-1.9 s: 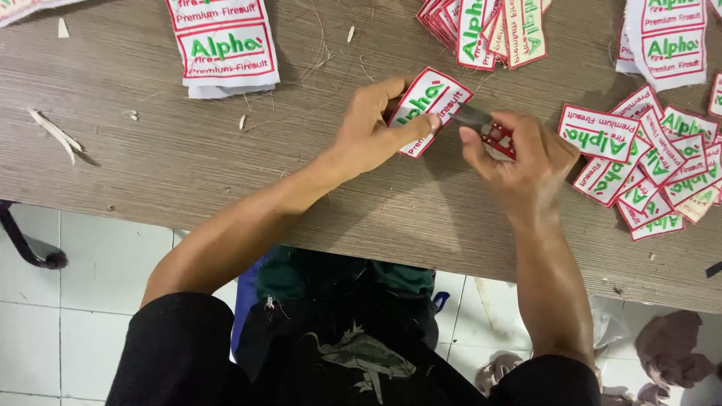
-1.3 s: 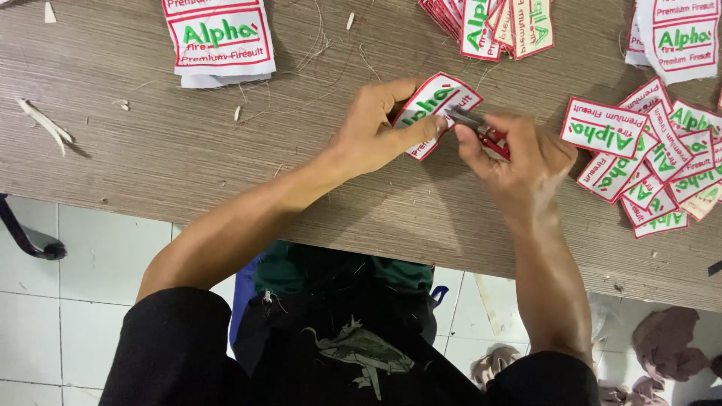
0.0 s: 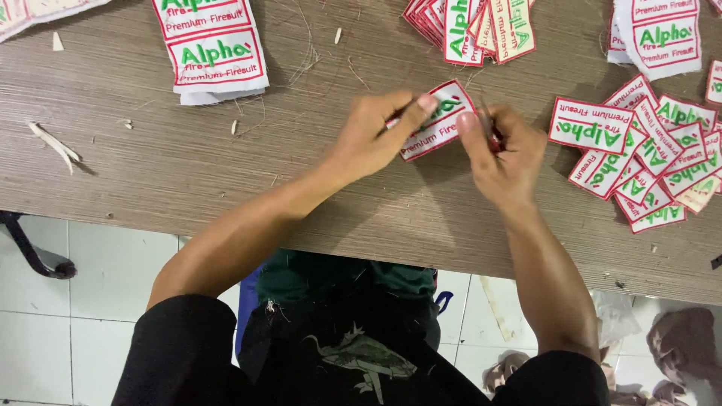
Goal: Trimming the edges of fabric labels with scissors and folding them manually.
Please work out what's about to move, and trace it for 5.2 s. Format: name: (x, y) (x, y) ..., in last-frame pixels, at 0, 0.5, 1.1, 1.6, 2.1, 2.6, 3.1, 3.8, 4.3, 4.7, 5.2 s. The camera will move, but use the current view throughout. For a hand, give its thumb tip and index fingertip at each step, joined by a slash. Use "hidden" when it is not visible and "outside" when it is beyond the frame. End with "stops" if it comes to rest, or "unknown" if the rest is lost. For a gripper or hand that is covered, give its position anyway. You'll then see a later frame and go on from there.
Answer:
red-handled thread snips: (492, 131) (539, 112) (559, 109) (479, 139) (481, 129) (482, 135) (553, 130) (467, 129) (477, 125) (480, 123) (447, 156)
Alpha fabric label: (435, 120) (471, 93) (492, 80) (414, 113) (422, 140) (426, 152) (428, 143) (427, 116) (429, 124) (429, 133) (431, 121)
left hand: (431, 107)/(423, 132) (402, 78)/(412, 78) (365, 42)/(380, 30) (408, 105)/(416, 80) (424, 128)/(440, 110) (426, 141)/(448, 125) (427, 136)/(436, 134) (419, 104)/(429, 110) (419, 113)/(427, 118) (420, 120)/(430, 128) (436, 114)/(444, 115)
right hand: (467, 113)/(478, 141) (509, 101)/(501, 114) (524, 92)/(517, 112) (461, 154)/(483, 119) (455, 123)/(489, 115) (456, 126)/(481, 124) (536, 102)/(533, 105) (448, 128)/(471, 119) (455, 123)/(482, 117) (467, 115)/(482, 120) (443, 147)/(443, 128)

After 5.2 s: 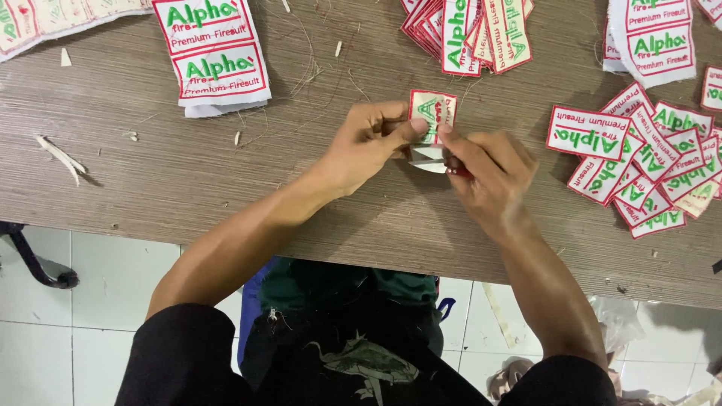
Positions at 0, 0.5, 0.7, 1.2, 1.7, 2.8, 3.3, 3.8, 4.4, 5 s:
red-handled thread snips: (447, 164) (493, 139) (472, 145) (483, 150) (504, 154) (506, 123) (472, 132) (492, 147) (498, 141) (491, 139)
Alpha fabric label: (431, 130) (418, 100) (421, 103) (419, 100) (423, 108) (443, 119) (442, 129) (443, 142) (440, 146) (435, 145)
left hand: (436, 122)/(444, 123) (405, 96)/(417, 80) (407, 98)/(419, 91) (404, 96)/(416, 78) (408, 103)/(418, 95) (422, 113)/(425, 100) (417, 119)/(429, 110) (424, 121)/(433, 119) (418, 125)/(430, 123) (408, 104)/(413, 110)
right hand: (443, 155)/(443, 136) (476, 147)/(492, 130) (454, 144)/(476, 135) (449, 158)/(484, 139) (459, 152)/(478, 130) (471, 113)/(479, 122) (450, 129)/(478, 115) (459, 147)/(489, 137) (461, 136)/(490, 128) (463, 133)/(468, 143)

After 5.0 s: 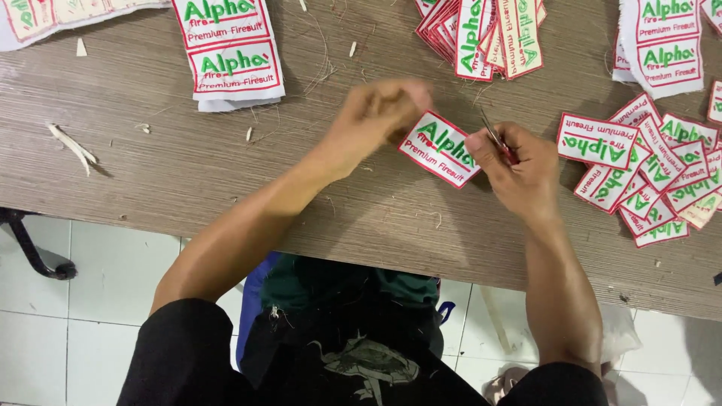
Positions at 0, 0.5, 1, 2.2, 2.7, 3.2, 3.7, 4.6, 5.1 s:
red-handled thread snips: (501, 144) (526, 132) (527, 133) (487, 154) (477, 150) (535, 126) (522, 135) (479, 137) (474, 139)
Alpha fabric label: (444, 149) (463, 134) (465, 137) (462, 136) (468, 129) (480, 124) (467, 137) (462, 101) (459, 97)
left hand: (423, 107)/(427, 113) (401, 111)/(415, 97) (420, 91)/(442, 91) (428, 114)/(430, 77) (436, 124)/(433, 82) (433, 118)/(427, 79) (431, 148)/(432, 143) (434, 122)/(433, 112) (433, 123)/(434, 113)
right hand: (473, 138)/(477, 148) (505, 115)/(502, 136) (502, 115)/(499, 135) (471, 156)/(501, 144) (462, 146)/(482, 149) (497, 123)/(522, 110) (493, 122)/(501, 138) (463, 137)/(483, 140) (459, 139)/(477, 144)

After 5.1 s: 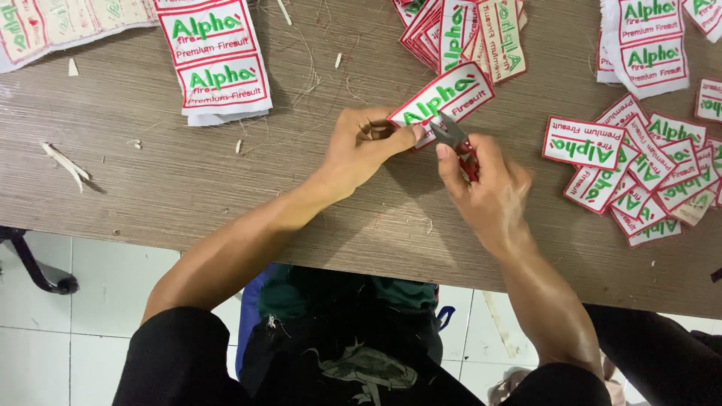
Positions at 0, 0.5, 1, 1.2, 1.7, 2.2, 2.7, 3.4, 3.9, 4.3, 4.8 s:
red-handled thread snips: (460, 145) (458, 148) (462, 146) (516, 138) (516, 147) (491, 136) (463, 141) (470, 143) (471, 146) (493, 142) (506, 134)
Alpha fabric label: (442, 105) (441, 105) (439, 107) (454, 123) (448, 130) (434, 117) (436, 118) (437, 121) (439, 123) (432, 126) (426, 116)
left hand: (418, 131)/(419, 121) (430, 131)/(431, 121) (429, 134)/(430, 121) (440, 145)/(441, 133) (432, 144)/(433, 136) (425, 132)/(425, 108) (424, 128)/(424, 112) (420, 129)/(428, 125) (418, 132)/(429, 132) (424, 138)/(426, 132) (430, 129)/(428, 122)
right hand: (446, 146)/(464, 150) (446, 145)/(461, 157) (446, 143)/(461, 159) (463, 140)/(503, 135) (479, 129)/(506, 156) (472, 133)/(492, 128) (445, 137)/(470, 133) (451, 139)/(463, 149) (452, 138)/(463, 151) (468, 121)/(471, 134) (493, 130)/(487, 113)

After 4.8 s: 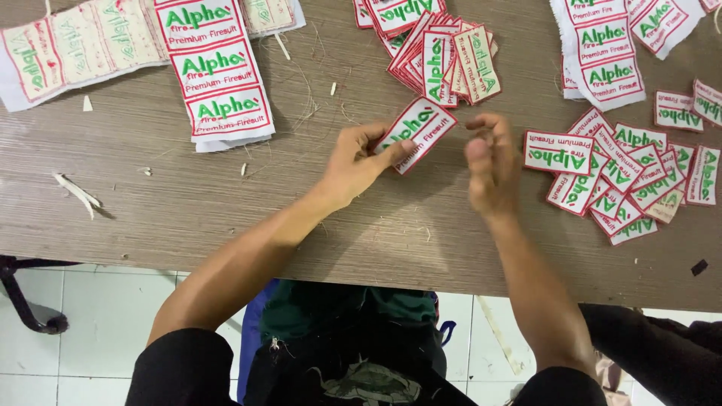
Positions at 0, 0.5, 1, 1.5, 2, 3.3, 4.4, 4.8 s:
red-handled thread snips: (487, 147) (473, 162) (453, 155) (448, 155) (444, 157) (467, 161) (446, 161) (471, 148)
Alpha fabric label: (415, 134) (409, 160) (404, 154) (406, 155) (403, 153) (413, 155) (422, 137) (429, 134)
left hand: (419, 145)/(417, 139) (420, 153)/(421, 148) (406, 141)/(416, 121) (411, 145)/(415, 121) (408, 148)/(409, 113) (412, 150)/(407, 109) (408, 139)/(413, 125) (408, 139)/(411, 124)
right hand: (475, 143)/(469, 129) (437, 146)/(434, 155) (439, 155)/(459, 144) (433, 155)/(457, 147) (428, 158)/(451, 148) (427, 160)/(456, 142) (431, 160)/(453, 153) (462, 144)/(474, 145)

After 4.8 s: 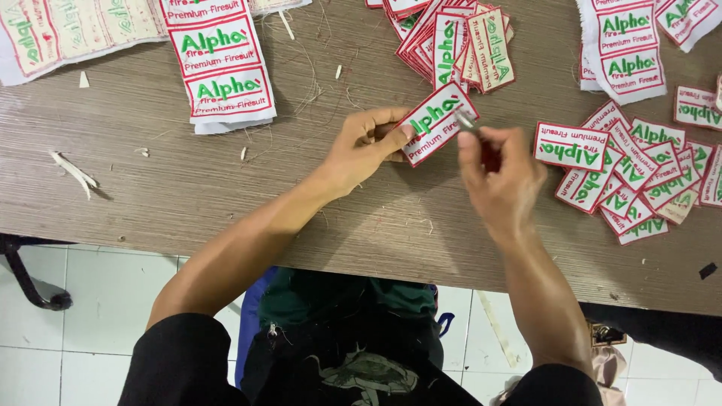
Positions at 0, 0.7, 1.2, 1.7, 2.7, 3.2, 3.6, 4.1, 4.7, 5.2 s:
red-handled thread snips: (481, 139) (491, 140) (512, 126) (494, 168) (614, 127) (533, 68) (473, 106) (476, 117) (476, 119) (483, 111)
Alpha fabric label: (437, 123) (441, 126) (436, 124) (412, 153) (573, 153) stops
Alpha fabric label: (491, 51) (491, 51) (491, 51) (491, 51) (491, 51) (491, 55) (444, 84) (435, 107) (450, 97) (445, 85)
left hand: (415, 128)/(419, 112) (424, 145)/(425, 119) (424, 144)/(422, 121) (419, 145)/(419, 153) (416, 133)/(421, 129) (411, 132)/(418, 129) (386, 87)/(407, 99) (420, 107)/(426, 109) (412, 109)/(407, 99) (411, 115)/(412, 109)
right hand: (472, 135)/(484, 137) (448, 134)/(462, 139) (492, 119)/(481, 135) (466, 164)/(483, 137) (607, 107)/(609, 115) (489, 76)/(512, 74) (449, 99)/(445, 121) (436, 110)/(436, 118) (446, 102)/(442, 125) (462, 104)/(453, 125)

